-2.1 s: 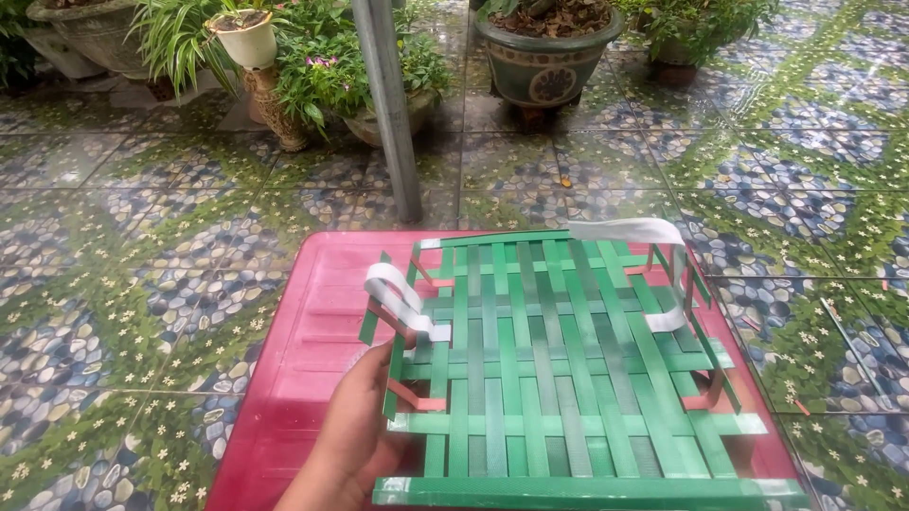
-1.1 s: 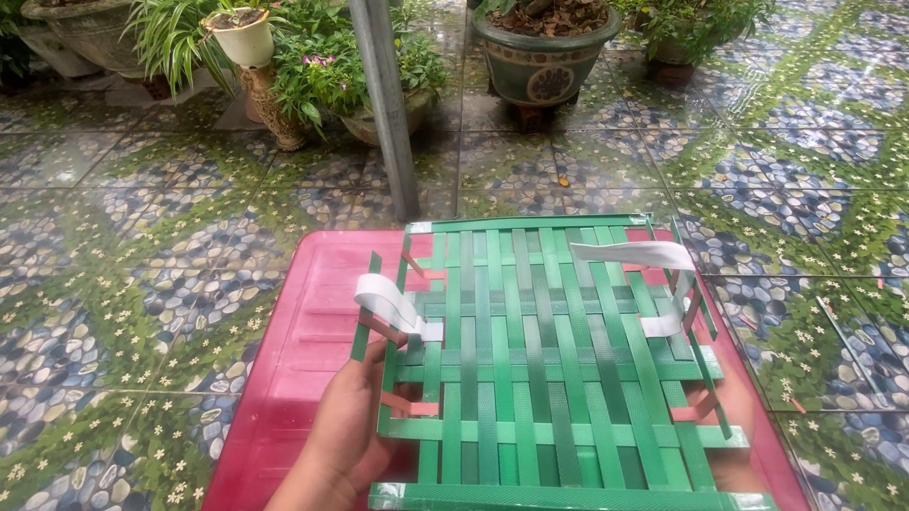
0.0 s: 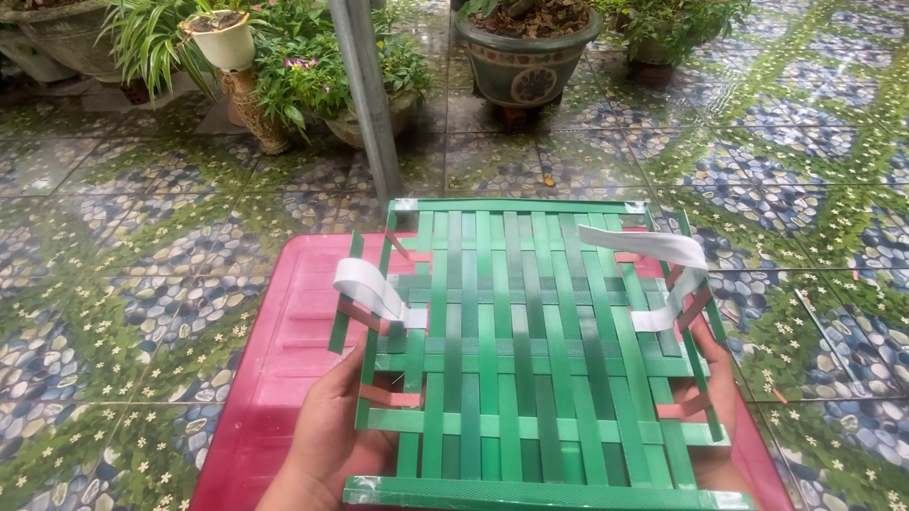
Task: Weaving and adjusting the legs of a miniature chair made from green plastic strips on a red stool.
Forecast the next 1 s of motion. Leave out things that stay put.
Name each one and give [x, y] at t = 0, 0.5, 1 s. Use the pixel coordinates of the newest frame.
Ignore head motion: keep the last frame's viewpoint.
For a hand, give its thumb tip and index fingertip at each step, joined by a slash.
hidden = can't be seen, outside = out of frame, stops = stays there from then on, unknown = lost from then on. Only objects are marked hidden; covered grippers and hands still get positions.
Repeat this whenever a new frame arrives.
right hand: [684, 363]/[693, 322] [706, 330]/[664, 307] [708, 332]/[651, 316]

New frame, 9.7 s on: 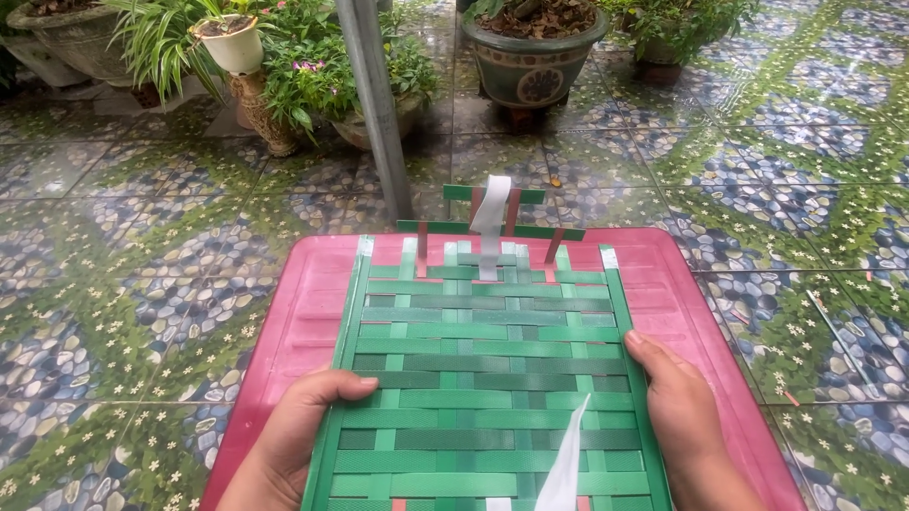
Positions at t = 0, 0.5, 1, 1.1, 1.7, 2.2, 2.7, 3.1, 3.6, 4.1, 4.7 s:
woven green miniature chair: [486, 380] [483, 376] [473, 369] [471, 367] [455, 356] [461, 348] [474, 333] [467, 317] [470, 321] [480, 342] [478, 343]
thick green edge bar: [636, 380] [645, 377] [663, 382] [671, 383] [682, 392] [665, 390] stops
flat green plastic strip: [585, 380] [579, 377] [571, 370] [568, 365] [556, 355] [559, 343] [573, 333] [585, 300] [611, 274] [628, 269] [629, 272]
flat green plastic strip: hidden hidden hidden hidden hidden hidden hidden [534, 301] [554, 268] [560, 271] [560, 274]
left hand: [373, 389]/[401, 373] [366, 388]/[395, 364] [354, 383]/[391, 363] [352, 382]/[387, 363] [329, 376]/[361, 366] [342, 379]/[384, 357] [385, 364]/[393, 334] [384, 353]/[361, 315] [384, 354]/[368, 324] [374, 347]/[359, 328] [370, 345]/[359, 334]
right hand: [630, 341]/[624, 330] [640, 333]/[624, 329] [669, 326]/[637, 314] [680, 325]/[649, 313] [655, 340]/[668, 319] [653, 331]/[616, 327] [595, 364]/[593, 328] [593, 358]/[603, 334] [591, 364]/[594, 333] [595, 366]/[603, 334] [753, 294]/[749, 243]

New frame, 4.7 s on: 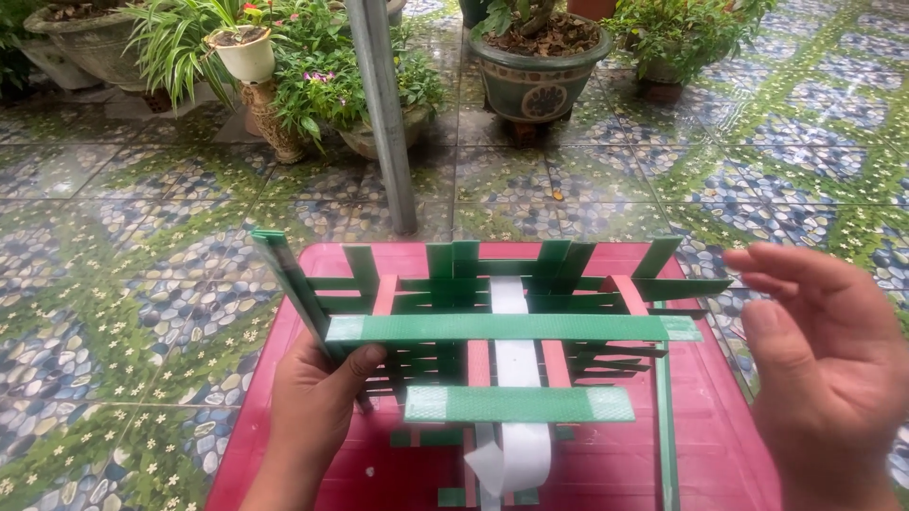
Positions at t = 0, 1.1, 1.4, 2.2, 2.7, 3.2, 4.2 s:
flat green plastic strip: [633, 284] [727, 319] [772, 330] [697, 408] [621, 412] [635, 409] [609, 402]
right hand: [754, 307]/[750, 258] [795, 262]/[775, 260] outside/[877, 284] [708, 276]/[712, 258] [615, 402]/[662, 370] [632, 395]/[651, 362] [622, 397]/[641, 389]

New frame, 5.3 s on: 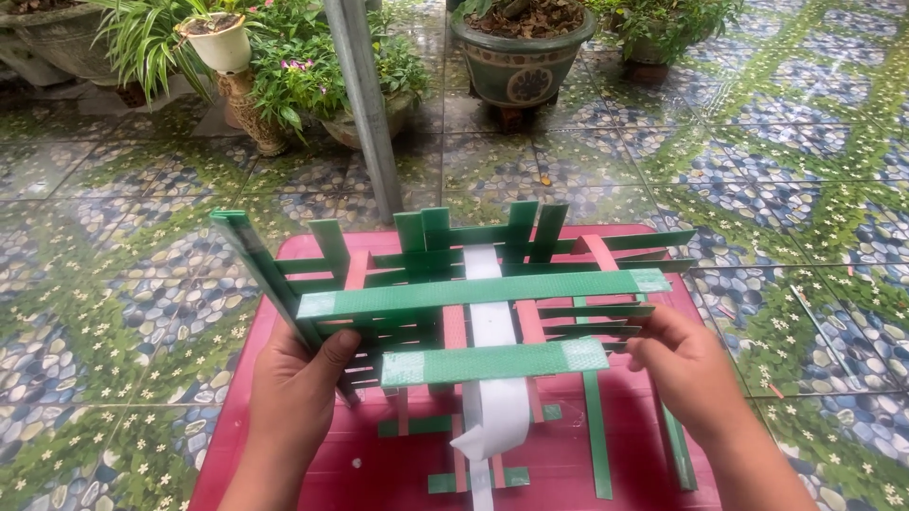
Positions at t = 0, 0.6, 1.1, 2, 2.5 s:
woven green miniature chair: [466, 321] [451, 310] [432, 352] [404, 328] [389, 324]
flat green plastic strip: [540, 261] [519, 299] [496, 357] [535, 385] [606, 382]
left hand: [352, 331]/[346, 314] [342, 320]/[343, 293] [332, 332]/[352, 332] [269, 363]/[265, 360] [256, 356]/[255, 355]
right hand: [637, 351]/[612, 333] [591, 351]/[588, 353] [564, 368]/[560, 367] [612, 348]/[582, 345] [594, 358]/[596, 364]

